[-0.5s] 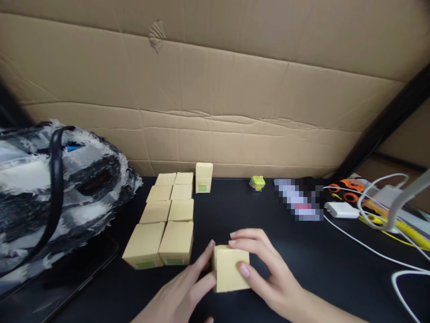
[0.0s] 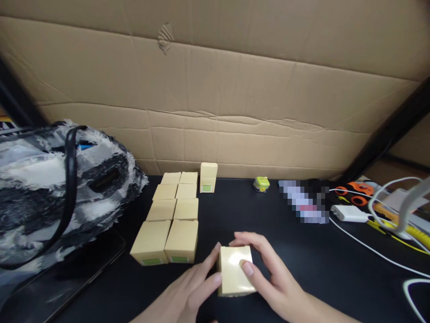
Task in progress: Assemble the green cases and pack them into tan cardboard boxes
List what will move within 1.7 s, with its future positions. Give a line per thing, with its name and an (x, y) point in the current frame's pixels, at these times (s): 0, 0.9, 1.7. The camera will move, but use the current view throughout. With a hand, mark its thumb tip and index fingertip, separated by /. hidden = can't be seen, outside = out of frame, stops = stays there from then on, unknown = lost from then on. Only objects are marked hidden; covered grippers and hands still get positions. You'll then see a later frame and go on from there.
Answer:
right hand: (244, 262)/(235, 243) (232, 302)/(230, 250) (232, 297)/(230, 251)

